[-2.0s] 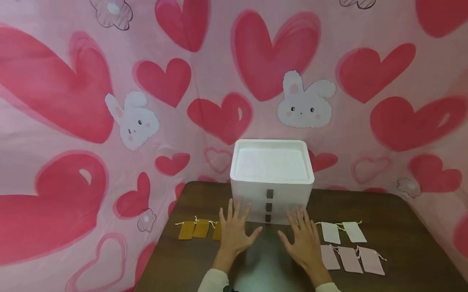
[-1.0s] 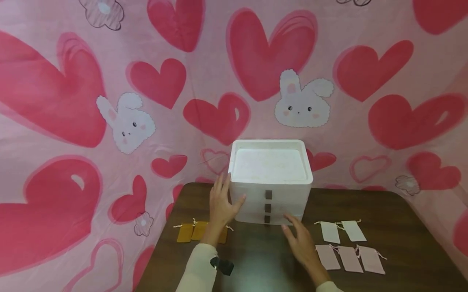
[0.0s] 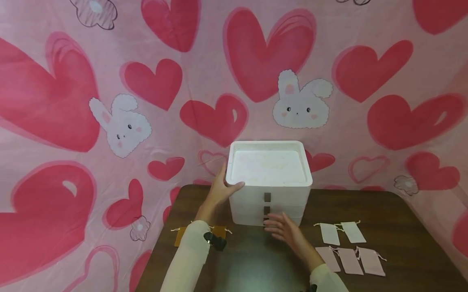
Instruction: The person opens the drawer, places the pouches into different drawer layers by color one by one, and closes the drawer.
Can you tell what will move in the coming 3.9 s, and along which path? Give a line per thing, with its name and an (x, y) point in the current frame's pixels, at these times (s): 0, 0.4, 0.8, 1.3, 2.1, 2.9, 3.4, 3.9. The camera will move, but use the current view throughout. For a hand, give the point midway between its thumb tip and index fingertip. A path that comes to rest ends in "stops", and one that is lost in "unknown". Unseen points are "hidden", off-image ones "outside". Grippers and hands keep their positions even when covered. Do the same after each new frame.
white plastic drawer: (268, 195) (268, 195) (268, 195) (268, 195) (268, 196) (269, 198) (269, 202) (269, 210)
right hand: (276, 215) (270, 207) (268, 204) (266, 201) (261, 199) (263, 203) (262, 213) (261, 230)

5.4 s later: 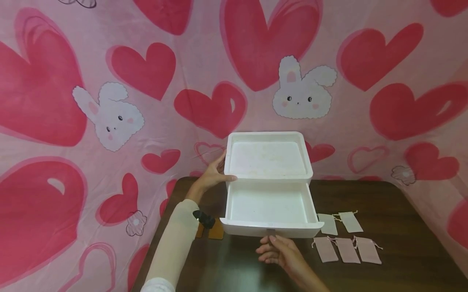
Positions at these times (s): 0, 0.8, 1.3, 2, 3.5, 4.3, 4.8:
right hand: (266, 242) (281, 241) (301, 243) (325, 240) (334, 228) (328, 223) (328, 224)

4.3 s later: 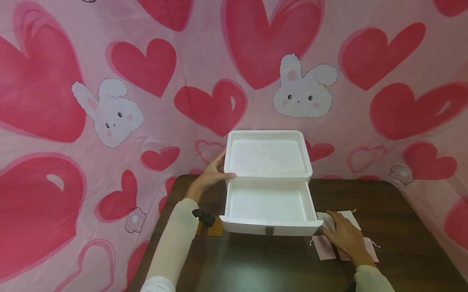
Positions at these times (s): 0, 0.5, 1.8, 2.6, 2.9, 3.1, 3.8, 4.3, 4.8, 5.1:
white drawstring pouch: (326, 221) (326, 222) (325, 224) (325, 224) (325, 224) (325, 221) (325, 214) (327, 210) (326, 205) (327, 202)
right hand: (326, 221) (327, 222) (324, 226) (327, 227) (327, 226) (328, 224) (329, 214) (330, 209) (329, 206) (331, 202)

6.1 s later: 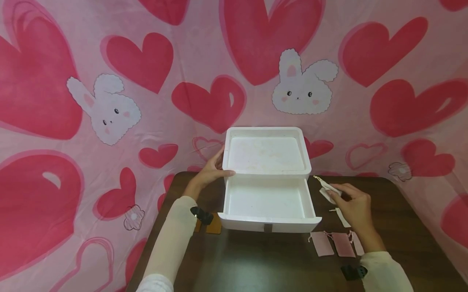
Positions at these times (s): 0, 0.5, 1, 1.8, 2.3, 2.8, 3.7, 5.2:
white drawstring pouch: (328, 191) (319, 186) (305, 188) (294, 192) (293, 194) (284, 209) stops
right hand: (332, 190) (321, 186) (307, 189) (296, 196) (296, 198) (297, 195) (309, 193) (334, 203)

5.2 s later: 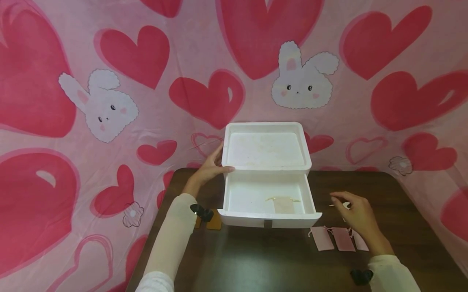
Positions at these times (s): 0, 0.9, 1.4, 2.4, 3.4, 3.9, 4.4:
right hand: (334, 199) (349, 205) (349, 207) (346, 210) (348, 215) (350, 214) (350, 208)

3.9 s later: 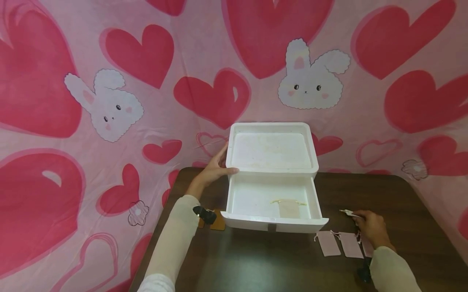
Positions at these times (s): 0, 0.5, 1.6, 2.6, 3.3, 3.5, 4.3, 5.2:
white drawstring pouch: (352, 215) (353, 209) (352, 198) (353, 191) (350, 185) (348, 185) (325, 185) (296, 185)
right hand: (359, 219) (359, 213) (357, 201) (356, 192) (353, 187) (350, 185) (325, 184) (297, 187)

